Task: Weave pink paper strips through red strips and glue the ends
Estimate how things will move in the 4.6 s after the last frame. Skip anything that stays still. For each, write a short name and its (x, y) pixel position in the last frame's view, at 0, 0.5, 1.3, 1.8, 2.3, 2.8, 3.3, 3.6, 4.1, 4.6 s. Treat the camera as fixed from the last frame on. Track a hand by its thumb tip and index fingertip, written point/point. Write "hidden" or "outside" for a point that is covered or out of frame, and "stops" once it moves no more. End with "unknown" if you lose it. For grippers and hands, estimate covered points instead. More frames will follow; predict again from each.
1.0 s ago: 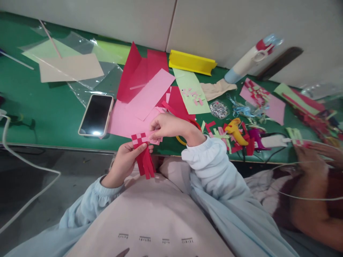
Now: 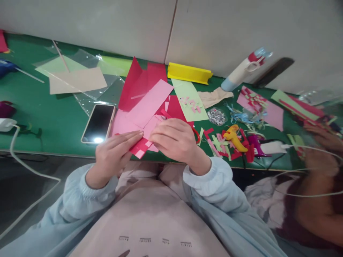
red and pink woven paper piece: (139, 146) (146, 146) (147, 142) (146, 141) (144, 141) (141, 144) stops
left hand: (136, 145)/(144, 136) (138, 152)/(151, 141) (139, 139)/(149, 135) (137, 140)/(147, 137) (142, 156)/(145, 164) (146, 158)/(147, 160) (145, 159)/(147, 165) (135, 162)/(134, 165) (138, 164)/(144, 158) (143, 168)/(148, 161)
right hand: (152, 139)/(148, 140) (160, 144)/(156, 147) (159, 146)/(156, 148) (156, 143)/(156, 146) (156, 145)/(155, 148) (152, 152)/(153, 155) (153, 153)/(153, 152) stops

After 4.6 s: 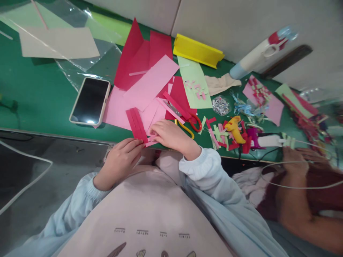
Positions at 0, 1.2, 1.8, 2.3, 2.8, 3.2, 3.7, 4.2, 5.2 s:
red and pink woven paper piece: (138, 130) (137, 131) (137, 131) (137, 131) (137, 130) (137, 129) (136, 129) (138, 130) (141, 136)
left hand: (141, 154)/(146, 146) (134, 152)/(140, 148) (133, 147)/(137, 146) (135, 145)/(135, 144) (135, 144)/(138, 140) (135, 142)/(137, 143) (134, 142)/(134, 143) (135, 142)/(134, 143) (135, 142)/(138, 140)
right hand: (152, 138)/(152, 136) (151, 140)/(145, 136) (147, 141)/(146, 135) (146, 140)/(144, 135) (144, 143)/(144, 133) (143, 143)/(144, 134) (137, 136)/(143, 136) (140, 137)/(145, 137) (147, 144)/(144, 145)

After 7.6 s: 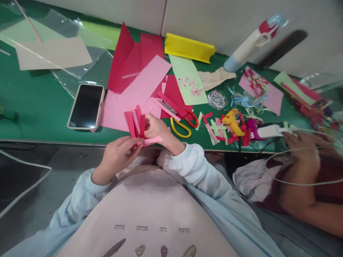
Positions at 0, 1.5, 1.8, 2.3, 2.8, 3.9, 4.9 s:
left hand: (139, 146)/(142, 142) (138, 134)/(135, 137) (137, 134)/(135, 136) (134, 137)/(133, 133) (137, 146)/(138, 154) (146, 148)/(149, 152) (144, 150)/(146, 152)
right hand: (138, 132)/(141, 124) (151, 136)/(161, 135) (151, 137)/(162, 137) (151, 135)/(152, 135) (145, 133)/(141, 128) (152, 137)/(149, 136) (147, 152)/(145, 146)

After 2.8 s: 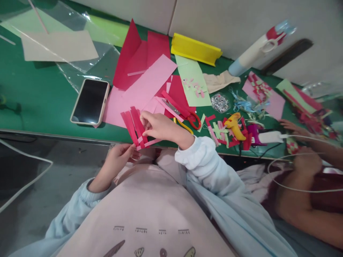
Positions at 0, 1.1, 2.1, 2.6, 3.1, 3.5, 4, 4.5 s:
red and pink woven paper piece: (137, 132) (138, 134) (140, 133) (140, 134) (139, 133) (139, 127) (142, 117) (143, 144)
left hand: (140, 144)/(139, 152) (149, 147)/(151, 150) (146, 148)/(148, 151) (148, 150)/(149, 152) (150, 157)/(153, 152) (138, 151)/(135, 151) (146, 123)/(144, 126) (151, 140)/(152, 142)
right hand: (148, 131)/(145, 126) (155, 135)/(153, 135) (150, 151)/(148, 145) (149, 151)/(148, 150) (149, 149)/(146, 149) (148, 140)/(148, 141) (149, 108)/(151, 111) (152, 126)/(154, 123)

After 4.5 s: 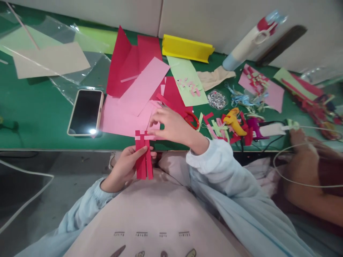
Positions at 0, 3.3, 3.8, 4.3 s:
red and pink woven paper piece: (144, 148) (142, 140) stops

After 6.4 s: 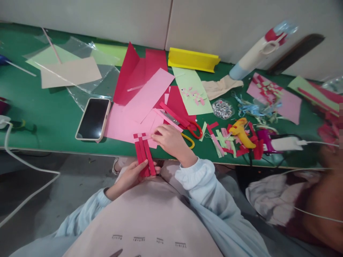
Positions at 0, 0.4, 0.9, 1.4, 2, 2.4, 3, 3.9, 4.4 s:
loose pink paper strip: (167, 120) (167, 120) (167, 120) (167, 120) (166, 118) (163, 116) (152, 132) (141, 164) (145, 168)
left hand: (151, 160)/(153, 165) (143, 160)/(143, 168) (135, 141)/(136, 146) (133, 134)/(135, 139) (133, 136)/(134, 140) (131, 137)/(132, 140) (142, 141)/(141, 141) (135, 168)/(134, 165) (134, 175)/(134, 170)
right hand: (155, 138)/(153, 139) (155, 137)/(152, 138) (175, 127)/(174, 126) (178, 121)/(179, 120) (172, 122)/(175, 120) (174, 123)/(173, 122) (169, 130)/(168, 134) (149, 172)/(149, 167) (153, 172)/(151, 167)

